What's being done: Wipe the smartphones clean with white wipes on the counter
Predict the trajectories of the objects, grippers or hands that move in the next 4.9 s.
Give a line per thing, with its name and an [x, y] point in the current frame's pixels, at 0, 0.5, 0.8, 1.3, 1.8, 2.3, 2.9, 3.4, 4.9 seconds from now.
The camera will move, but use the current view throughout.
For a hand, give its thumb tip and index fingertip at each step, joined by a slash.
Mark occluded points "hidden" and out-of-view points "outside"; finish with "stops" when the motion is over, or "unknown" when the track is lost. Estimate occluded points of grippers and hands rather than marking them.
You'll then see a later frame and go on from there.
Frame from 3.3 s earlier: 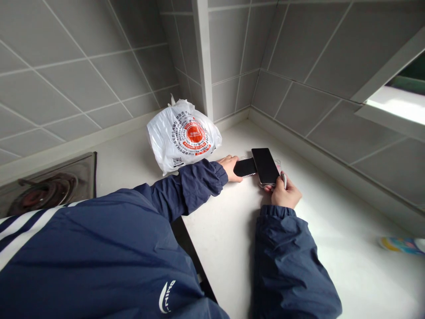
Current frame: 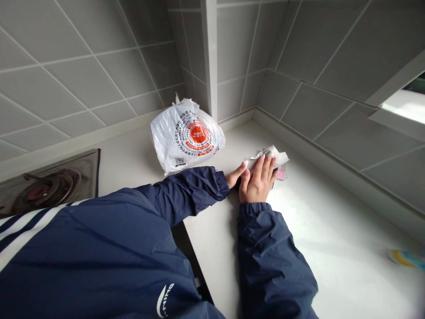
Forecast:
pink-backed smartphone: [254, 163] [252, 167] [252, 166] [250, 169] [249, 163] [246, 158] [250, 159] [253, 160] [242, 157]
white wipe: [272, 157] [266, 158] [264, 156] [266, 159] [255, 161] [246, 161] [247, 164] [257, 162] [242, 165]
left hand: [245, 162]/[257, 160] [243, 156]/[261, 160] [246, 161]/[260, 160] [247, 161]/[265, 165] [236, 153]/[259, 160] [231, 151]/[258, 160] [234, 153]/[261, 161] [238, 155]/[260, 159] [235, 154]/[255, 158]
right hand: [246, 170]/[263, 155] [247, 171]/[254, 157] [244, 171]/[256, 155] [251, 170]/[268, 156] [249, 171]/[249, 161] [235, 174]/[235, 163] [234, 178]/[238, 165] [239, 177]/[247, 162] [231, 180]/[228, 172]

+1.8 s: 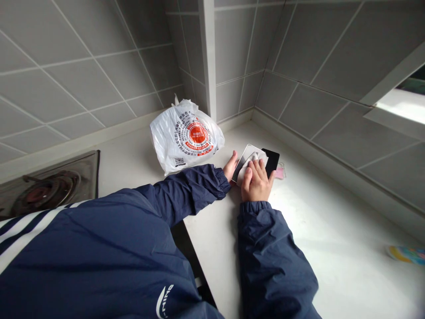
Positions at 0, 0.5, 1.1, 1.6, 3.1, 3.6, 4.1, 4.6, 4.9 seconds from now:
pink-backed smartphone: [248, 162] [245, 158] [249, 158] [252, 159] [241, 156] [245, 156] [247, 156] [245, 152] [242, 154]
white wipe: [254, 160] [245, 160] [246, 163] [256, 161] [241, 164] [243, 162] [251, 163] [252, 165] [247, 171]
left hand: [235, 153]/[258, 159] [230, 150]/[257, 159] [234, 152]/[260, 160] [237, 155]/[259, 158] [234, 154]/[253, 157] [236, 153]/[253, 156] [239, 155]/[257, 155] [241, 155]/[251, 157] [244, 154]/[246, 157]
right hand: [248, 170]/[248, 160] [234, 173]/[234, 163] [234, 177]/[237, 164] [238, 176]/[246, 161] [230, 179]/[227, 171] [229, 178]/[234, 164] [235, 176]/[242, 161] [244, 176]/[246, 162] [246, 175]/[248, 163]

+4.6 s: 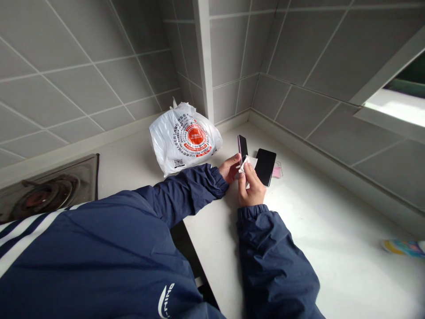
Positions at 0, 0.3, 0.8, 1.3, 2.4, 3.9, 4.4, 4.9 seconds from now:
pink-backed smartphone: [243, 152] [239, 154] [244, 163] [248, 171] [247, 176] [246, 170] hidden hidden
left hand: [239, 155]/[248, 157] [242, 154]/[244, 157] [242, 158]/[253, 159] [248, 164]/[260, 164] [246, 166]/[261, 180] [234, 154]/[252, 170] unknown
right hand: [242, 176]/[243, 162] [244, 174]/[245, 163] [250, 173]/[255, 160] [255, 173]/[268, 159] unknown

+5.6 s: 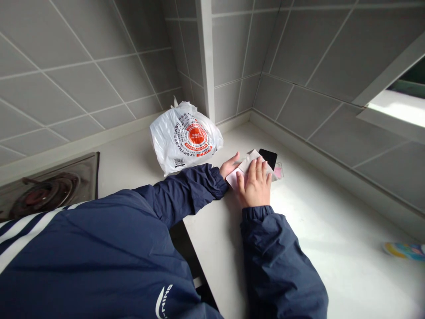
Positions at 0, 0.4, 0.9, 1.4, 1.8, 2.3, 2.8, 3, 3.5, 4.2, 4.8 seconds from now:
pink-backed smartphone: [244, 172] [244, 173] [245, 171] [244, 170] [243, 175] [243, 175] [242, 176] [244, 177] [245, 169] [246, 158] [247, 166]
white wipe: [252, 164] [254, 162] [256, 163] [256, 164] [253, 165] [252, 165] [254, 164] [253, 164] [253, 162] [257, 165] [251, 207]
left hand: [238, 154]/[261, 161] [238, 154]/[259, 160] [238, 154]/[260, 162] [239, 154]/[261, 163] [240, 155]/[263, 165] [240, 154]/[262, 167] [240, 154]/[261, 168] [240, 155]/[262, 171] [240, 161]/[254, 164] [239, 153]/[253, 158] [238, 153]/[260, 160]
right hand: [238, 173]/[254, 159] [240, 172]/[252, 159] [232, 175]/[242, 160] [232, 176]/[240, 162] [238, 174]/[247, 160] [244, 173]/[254, 160] [242, 174]/[250, 161] [248, 171]/[258, 158] [235, 178]/[243, 164] [248, 174]/[248, 175] [248, 183]/[250, 189]

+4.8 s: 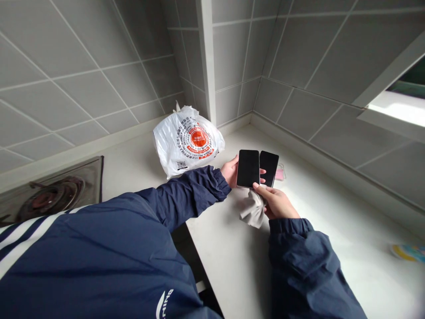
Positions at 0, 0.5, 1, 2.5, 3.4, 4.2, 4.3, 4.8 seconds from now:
white wipe: [254, 209] [273, 169] [258, 165] [245, 179] [252, 170] [252, 159] [252, 160] [249, 181]
left hand: [239, 155]/[262, 162] [238, 155]/[259, 168] [242, 159]/[260, 164] [239, 155]/[258, 160] [235, 154]/[259, 166] [238, 155]/[253, 154] [238, 154]/[254, 155] [233, 154]/[258, 162]
right hand: [251, 185]/[252, 191] [256, 178]/[253, 173] [235, 178]/[242, 165] [239, 190]/[236, 186] [231, 180]/[237, 166] [238, 162]/[247, 151] [237, 166]/[247, 155] [226, 196]/[235, 179]

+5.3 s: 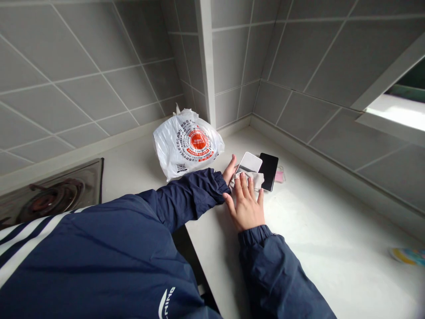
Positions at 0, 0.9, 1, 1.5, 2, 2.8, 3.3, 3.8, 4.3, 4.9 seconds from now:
white wipe: [250, 181] [256, 171] [254, 176] [242, 183] [244, 187] [242, 197] [243, 195] [252, 200] [255, 207] [256, 207]
left hand: [233, 157]/[259, 166] [236, 158]/[259, 165] [234, 157]/[258, 165] [237, 157]/[262, 172] [243, 159]/[248, 162] [247, 169]/[242, 149] [252, 174]/[245, 150] [251, 176]/[250, 158] [251, 172]/[250, 160] [251, 172]/[250, 160]
right hand: [226, 193]/[237, 176] [231, 182]/[242, 166] [226, 189]/[237, 172] [239, 200]/[232, 189] [246, 200]/[242, 193] [246, 200]/[241, 193] [246, 198]/[242, 193] [260, 201]/[255, 195] [257, 206]/[257, 205] [256, 205]/[257, 204]

